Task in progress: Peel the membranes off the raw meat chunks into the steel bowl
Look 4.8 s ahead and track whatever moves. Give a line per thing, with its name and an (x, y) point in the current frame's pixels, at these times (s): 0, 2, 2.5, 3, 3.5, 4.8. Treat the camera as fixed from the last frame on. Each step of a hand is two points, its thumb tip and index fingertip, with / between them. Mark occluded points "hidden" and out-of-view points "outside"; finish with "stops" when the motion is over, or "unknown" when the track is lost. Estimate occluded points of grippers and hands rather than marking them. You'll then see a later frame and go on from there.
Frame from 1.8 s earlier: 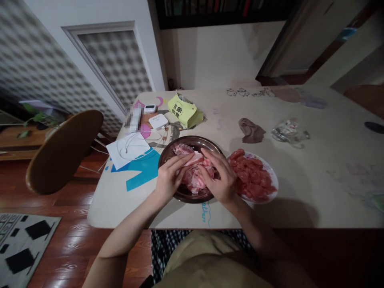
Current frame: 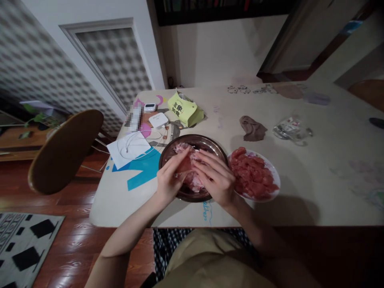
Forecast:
raw meat chunk with membrane: (187, 164) (191, 174) (190, 180) (190, 175) (187, 172) (188, 169)
left hand: (190, 169)/(190, 152) (186, 176)/(195, 167) (187, 184)/(195, 176) (188, 177)/(195, 170) (199, 175)/(198, 158) (191, 173)/(193, 155)
right hand: (197, 168)/(191, 160) (199, 174)/(196, 171) (202, 174)/(197, 172) (201, 176)/(194, 169) stops

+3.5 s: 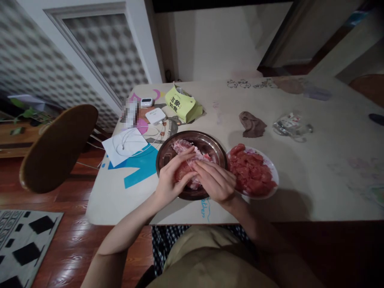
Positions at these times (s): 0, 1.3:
left hand: (197, 173)/(197, 156) (189, 171)/(191, 152)

